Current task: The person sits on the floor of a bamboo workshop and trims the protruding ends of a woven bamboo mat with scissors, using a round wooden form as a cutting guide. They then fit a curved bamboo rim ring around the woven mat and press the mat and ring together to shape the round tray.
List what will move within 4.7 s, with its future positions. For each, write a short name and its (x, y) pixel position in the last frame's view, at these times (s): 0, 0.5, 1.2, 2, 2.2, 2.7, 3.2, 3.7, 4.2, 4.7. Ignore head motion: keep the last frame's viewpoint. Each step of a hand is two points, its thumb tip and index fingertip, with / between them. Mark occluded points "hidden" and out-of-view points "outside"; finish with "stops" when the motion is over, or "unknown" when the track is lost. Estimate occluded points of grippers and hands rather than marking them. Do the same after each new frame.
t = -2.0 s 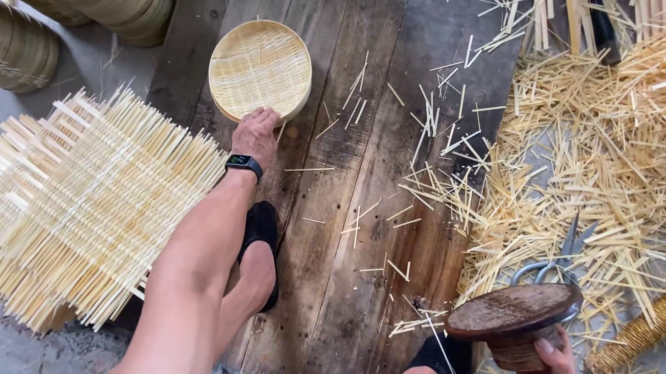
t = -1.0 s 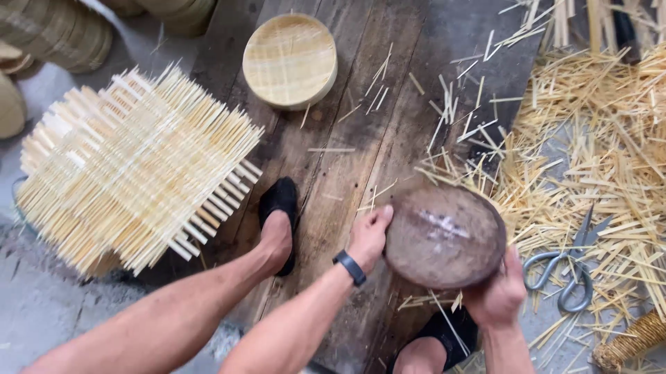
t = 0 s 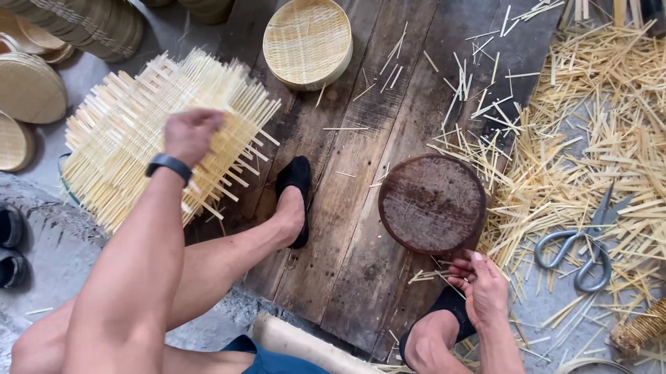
woven bamboo mat: (185, 135) (434, 184) (445, 211) (456, 199) (457, 200) (456, 211) stops
bamboo rim ring: hidden outside outside outside outside outside (566, 345) (570, 199) (509, 214) (457, 213)
left hand: (215, 123)/(221, 119) (425, 275)/(439, 276) (405, 227)/(392, 192) (418, 261)/(450, 231) (416, 263)/(449, 232) (543, 218)/(550, 224) (514, 182)/(495, 241) (441, 149)/(459, 169) (441, 147)/(437, 166) (399, 188)/(397, 181)
right hand: (476, 256)/(465, 254) (548, 259)/(512, 238) (457, 259)/(486, 246) outside outside outside (506, 243)/(511, 234) outside/(614, 218) (584, 225)/(548, 234) (496, 230)/(505, 223)

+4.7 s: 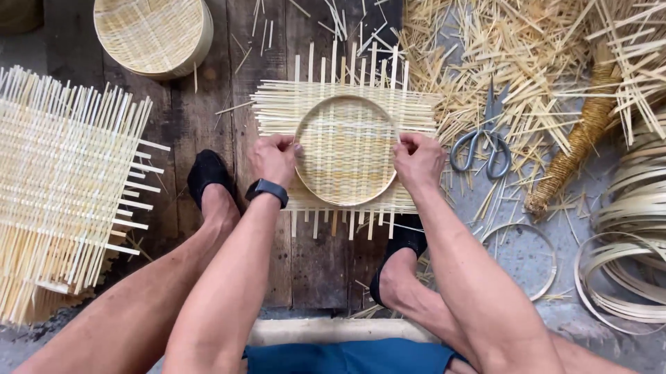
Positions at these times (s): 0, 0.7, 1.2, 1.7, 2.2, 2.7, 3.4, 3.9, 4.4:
bamboo rim ring: (347, 151) (345, 157) (343, 155) (356, 149) (353, 152) (348, 145) (364, 139) (354, 143) (354, 141)
gray metal scissors: (486, 130) (486, 130) (486, 130) (486, 130) (486, 130) (486, 130) (465, 148) (441, 192) (470, 142)
left hand: (296, 147)/(292, 141) (300, 151)/(294, 145) (297, 150)/(293, 145) (353, 107)/(355, 100) (347, 116)/(345, 125) (350, 118)/(342, 103) (332, 153)/(314, 130) (347, 183)/(347, 129) (356, 182)/(357, 133)
right hand: (398, 150)/(403, 140) (401, 148)/(406, 144) (400, 148)/(405, 144) (324, 205)/(329, 164) (364, 121)/(362, 114) (453, 97)/(447, 98) (453, 169)/(472, 163) (453, 196)/(456, 194) (438, 153)/(435, 165)

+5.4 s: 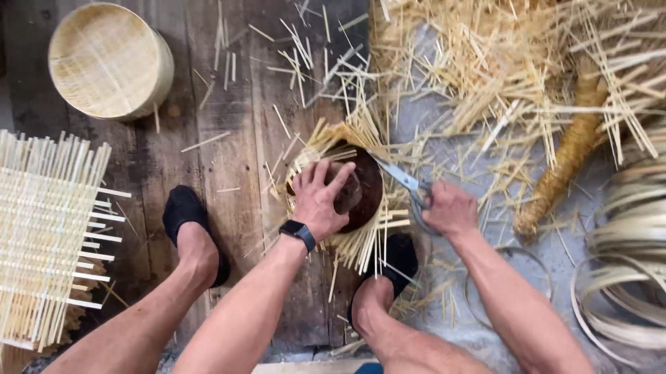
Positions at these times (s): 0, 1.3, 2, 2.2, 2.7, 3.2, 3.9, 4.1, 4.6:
gray metal scissors: (414, 187) (407, 174) (395, 169) (392, 169) (414, 189) (404, 170) (402, 179) (400, 171) (393, 171)
left hand: (343, 216)/(352, 165) (355, 210)/(314, 159) (354, 209)/(327, 159) (348, 215)/(336, 161) (345, 223)/(345, 167) (350, 224)/(335, 167) (341, 225)/(344, 168) (349, 218)/(330, 160) (342, 216)/(331, 162)
right hand: (421, 199)/(432, 197) (424, 186)/(429, 181) (412, 188)/(422, 173) (414, 187)/(417, 179) (427, 209)/(435, 184) (420, 186)/(428, 178) (407, 173)/(422, 160) (409, 183)/(425, 177) (407, 185)/(423, 168)

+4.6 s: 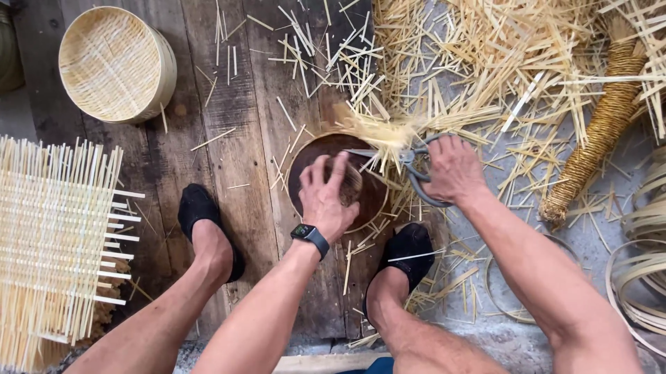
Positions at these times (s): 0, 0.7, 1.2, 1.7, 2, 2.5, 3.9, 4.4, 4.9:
round dark wooden form: (337, 183) (339, 187) (338, 189) (355, 195) (358, 192) (349, 197) (368, 191) (452, 196) (444, 201)
woven bamboo mat: hidden hidden hidden hidden hidden hidden (349, 169) (314, 176) (118, 51)
bamboo rim ring: (337, 183) (338, 187) (338, 188) (355, 195) (357, 192) (350, 197) (347, 170) (314, 176) (118, 51)
gray metal scissors: (406, 157) (419, 154) (448, 131) (493, 122) stops
left hand: (354, 206)/(339, 152) (344, 217)/(359, 169) (336, 220)/(364, 175) (352, 139)/(343, 142) (362, 140)/(350, 142) (303, 183)/(301, 183) (308, 161)/(317, 166) (359, 207)/(347, 172) (161, 115)/(164, 96)
right hand: (422, 170)/(440, 152) (436, 171)/(443, 157) (446, 150)/(464, 154) (398, 188)/(402, 182) (397, 187)/(400, 188) (393, 209)/(394, 213) (380, 214)/(394, 174) (494, 215)/(487, 180) (489, 214)/(490, 180)

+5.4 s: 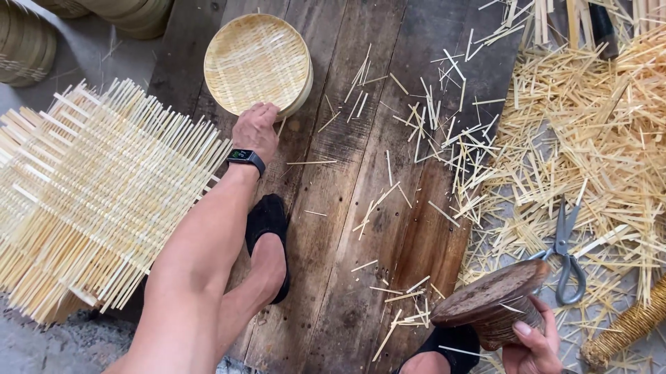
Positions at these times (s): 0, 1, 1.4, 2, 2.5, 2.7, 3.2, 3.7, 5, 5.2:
round dark wooden form: (493, 302) (398, 236) (409, 284) hidden hidden hidden hidden hidden hidden hidden
woven bamboo mat: (257, 64) (266, 81) stops
bamboo rim ring: (257, 64) (266, 81) stops
woven bamboo mat: (114, 192) (95, 181) (358, 154) (397, 240) (394, 235) (398, 237) (398, 238) (417, 250) stops
bamboo rim ring: outside outside outside outside outside outside outside (537, 283) (413, 241) (411, 241)
left hand: (265, 120)/(275, 106) (176, 225)/(137, 184) (319, 261)/(352, 236) (374, 320)/(401, 282) (368, 280)/(408, 259) (369, 278)/(410, 259) (371, 274)/(412, 258) (431, 210)/(447, 230) (357, 213)/(359, 206) (360, 215)/(360, 209)
right hand: (525, 328)/(527, 295) (448, 263)/(440, 264) (506, 264)/(474, 248) (454, 270)/(452, 259) (504, 281)/(502, 278) (503, 364)/outside outside outside/(616, 280) (466, 248)/(470, 241) (467, 250)/(472, 243)

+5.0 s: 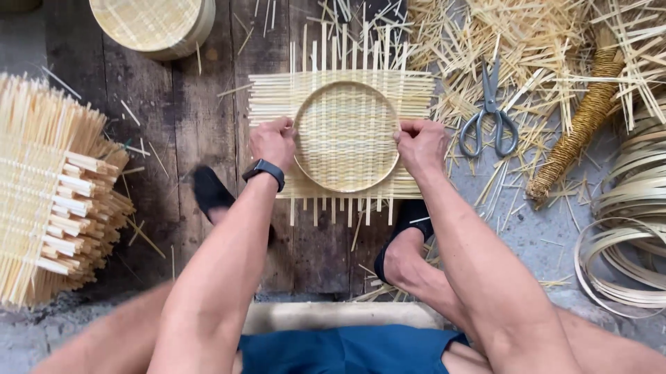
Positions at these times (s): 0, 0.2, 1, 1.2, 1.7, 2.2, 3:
woven bamboo mat: (341, 133) (341, 133) (341, 133) (340, 133) (350, 127) (351, 139) (357, 82)
bamboo rim ring: (347, 137) (345, 138) (350, 141) (349, 146) (353, 146) (351, 155) (349, 111)
left hand: (290, 129)/(291, 122) (294, 130)/(292, 125) (295, 137)/(291, 132) (319, 114)/(308, 104) (356, 98)/(356, 93) (350, 101)/(350, 107) (348, 123)/(350, 115)
right hand: (397, 130)/(400, 123) (398, 132)/(402, 124) (401, 135)/(407, 126) (340, 173)/(351, 128) (320, 194)/(321, 156) (363, 117)/(365, 98) (517, 139)/(525, 152)

